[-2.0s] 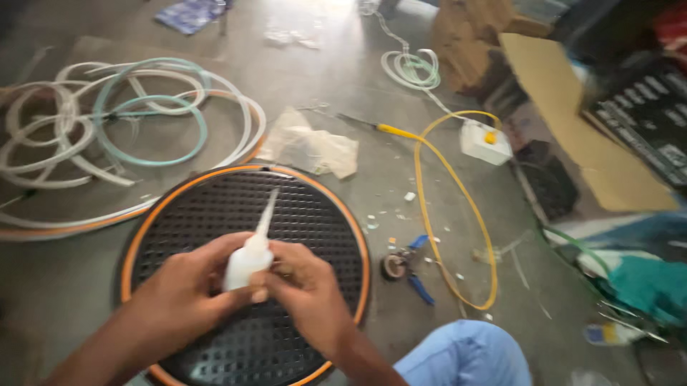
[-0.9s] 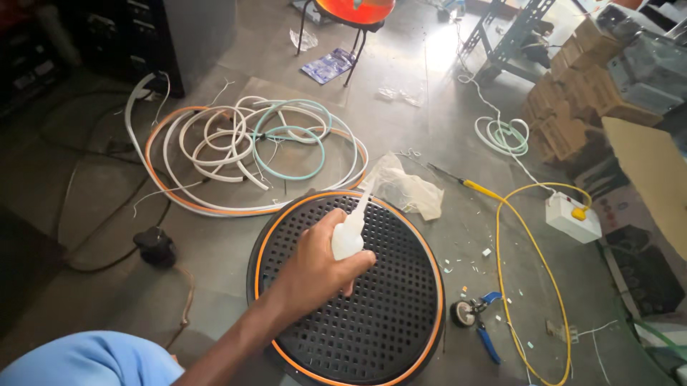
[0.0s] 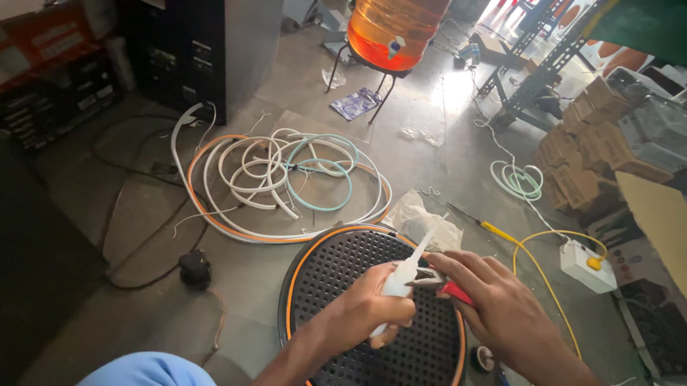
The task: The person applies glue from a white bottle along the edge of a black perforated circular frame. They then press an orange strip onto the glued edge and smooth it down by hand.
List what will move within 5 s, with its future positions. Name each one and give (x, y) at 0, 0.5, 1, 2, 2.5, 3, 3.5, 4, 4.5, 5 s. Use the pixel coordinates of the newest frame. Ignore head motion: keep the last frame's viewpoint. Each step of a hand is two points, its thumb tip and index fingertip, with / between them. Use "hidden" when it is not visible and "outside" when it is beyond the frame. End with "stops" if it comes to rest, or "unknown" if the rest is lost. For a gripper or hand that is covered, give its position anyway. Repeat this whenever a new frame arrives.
white glue bottle: (395, 289) (398, 308) (406, 321) (376, 273) (362, 258) (354, 250) (354, 248) (340, 260) (375, 275) (390, 286)
red-handled pliers: (447, 285) (447, 296) (463, 307) (413, 275) (398, 263) (389, 260) (459, 273) (530, 329) (571, 336) (578, 334)
left hand: (409, 310)/(415, 298) (408, 336)/(403, 329) (445, 351)/(427, 346) (395, 279)/(391, 277) (384, 258)/(377, 258) (373, 247)/(360, 251) (382, 249)/(367, 262) (354, 239)/(353, 243) (380, 254)/(387, 252) (395, 264)/(402, 261)
right hand: (446, 298)/(432, 252) (449, 311)/(431, 269) (461, 323)/(442, 286) (426, 285)/(412, 260) (411, 275)/(400, 254) (404, 270)/(396, 250) (452, 278)/(456, 264) (515, 332)/(521, 347) (563, 333)/(585, 342) (450, 296)/(450, 284)

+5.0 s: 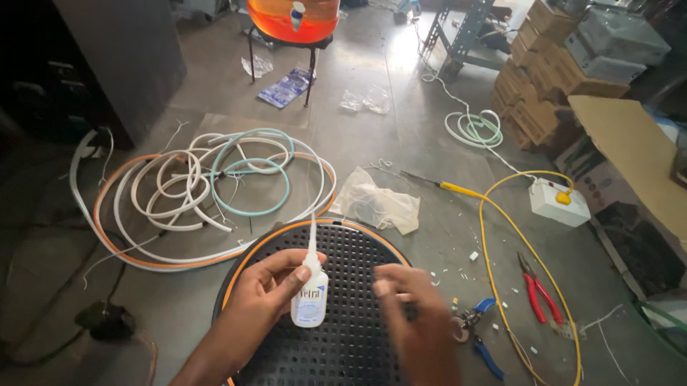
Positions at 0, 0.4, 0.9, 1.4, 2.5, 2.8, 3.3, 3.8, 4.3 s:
white glue bottle: (309, 296) (324, 302) (367, 308) (368, 313) (364, 317) (357, 315) (356, 323) (355, 321) (356, 314)
left hand: (309, 270)/(323, 262) (317, 285)/(330, 261) (298, 276)/(311, 251) (295, 271)/(303, 262) (248, 240)/(274, 233) (188, 250)/(129, 186) unknown
right hand: (384, 287)/(384, 273) (321, 315)/(331, 281) (363, 319)/(372, 292) (366, 325)/(373, 300) (364, 331)/(368, 301) (357, 327)/(365, 300) (352, 320)/(365, 298) (350, 318)/(363, 297) (351, 313)/(364, 293)

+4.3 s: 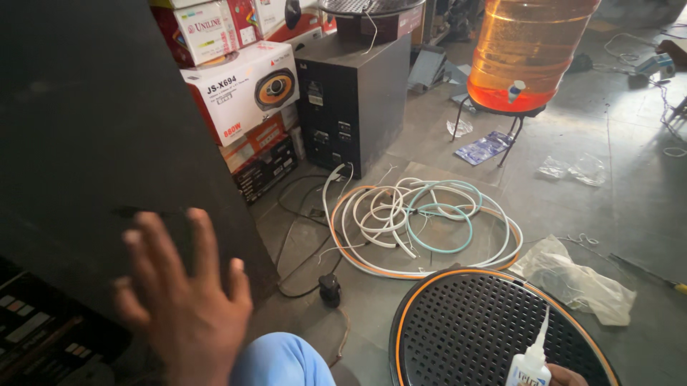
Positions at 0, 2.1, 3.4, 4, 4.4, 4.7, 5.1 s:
white glue bottle: (528, 373) (529, 366) (528, 375) (529, 378) (526, 374) (529, 381) outside
left hand: (236, 266)/(199, 219) (329, 319)/(325, 285) (348, 350)/(378, 308) (339, 357)/(414, 336) (334, 379)/(447, 382) outside (372, 363)/(354, 376)
right hand: (523, 369)/(542, 356) (519, 366)/(536, 353) outside/(536, 364) (526, 385)/(537, 365) (524, 385)/(536, 362) outside/(537, 367) outside/(551, 378)

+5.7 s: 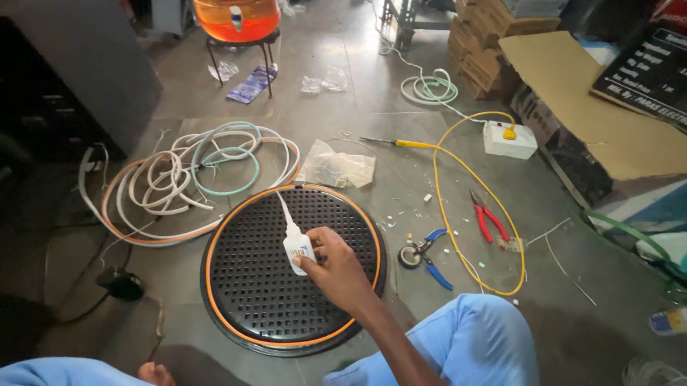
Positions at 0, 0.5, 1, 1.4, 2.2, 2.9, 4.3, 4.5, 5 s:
white glue bottle: (298, 251) (292, 254) (290, 255) (293, 251) (371, 213) (371, 216) (341, 219) (322, 229) (315, 246)
black perforated round frame with orange rim strip: (294, 266) (294, 266) (294, 266) (294, 266) (284, 264) (280, 261) (270, 253) (275, 251) (288, 250)
left hand: (177, 348)/(170, 367) (219, 336)/(221, 346) (151, 199)/(166, 204) (176, 223)/(181, 232) (226, 246)/(181, 281) (233, 248)/(187, 279) (193, 295)/(190, 314) (210, 307)/(204, 323) (223, 311)/(218, 318)
right hand: (298, 259)/(305, 242) (291, 261)/(298, 244) (285, 262)/(290, 243) (287, 259)/(294, 237) (364, 218)/(377, 206) (359, 220)/(375, 208) (330, 228)/(350, 209) (311, 239)/(319, 220) (305, 255)/(311, 240)

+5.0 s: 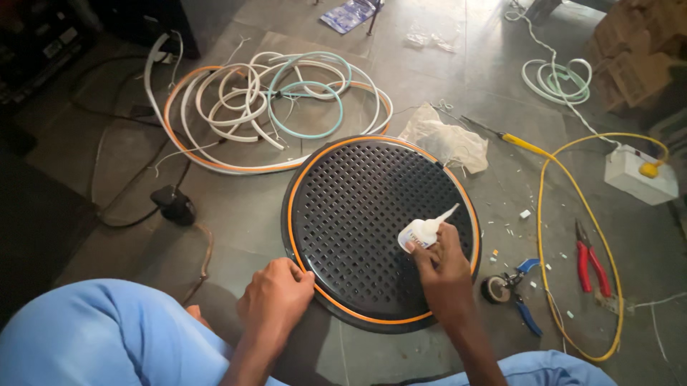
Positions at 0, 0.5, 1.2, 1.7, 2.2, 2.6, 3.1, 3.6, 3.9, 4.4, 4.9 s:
left hand: (308, 274)/(299, 279) (312, 273)/(302, 279) (312, 274)/(302, 280) (293, 270)/(288, 278) (276, 235)/(268, 243) (285, 200)/(277, 207) (291, 187)/(292, 185) (387, 289)/(390, 245) (392, 303)/(401, 247) (389, 306)/(389, 238) (384, 300)/(364, 227)
right hand: (412, 244)/(422, 229) (420, 261)/(448, 232) (355, 315)/(353, 303) (358, 320)/(354, 314) (347, 318)/(340, 295) (340, 307)/(330, 286) (338, 312)/(332, 284) (414, 287)/(397, 278) (390, 315)/(398, 293) (392, 306)/(401, 309) (389, 317)/(387, 320)

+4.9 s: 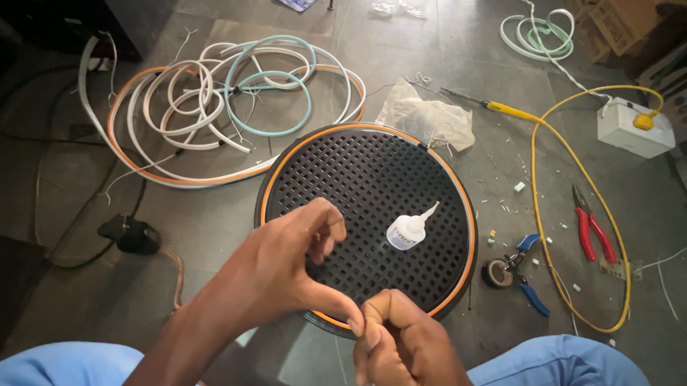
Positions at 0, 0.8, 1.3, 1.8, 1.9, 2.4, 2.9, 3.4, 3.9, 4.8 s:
left hand: (361, 329)/(330, 243) (365, 341)/(367, 291) (367, 358)/(373, 313) (365, 369)/(375, 326) (361, 367)/(372, 324) (351, 375)/(367, 327) (355, 374)/(362, 319) (365, 364)/(377, 292) (272, 266)/(401, 283) (237, 202)/(411, 274)
right hand: (374, 338)/(372, 340) (371, 336)/(380, 328) (370, 337)/(383, 334) (407, 318)/(413, 321) (368, 341)/(382, 337) (360, 356)/(373, 343) (370, 356)/(376, 346) (381, 335)/(388, 327) (416, 286)/(426, 267) (417, 284)/(417, 263)

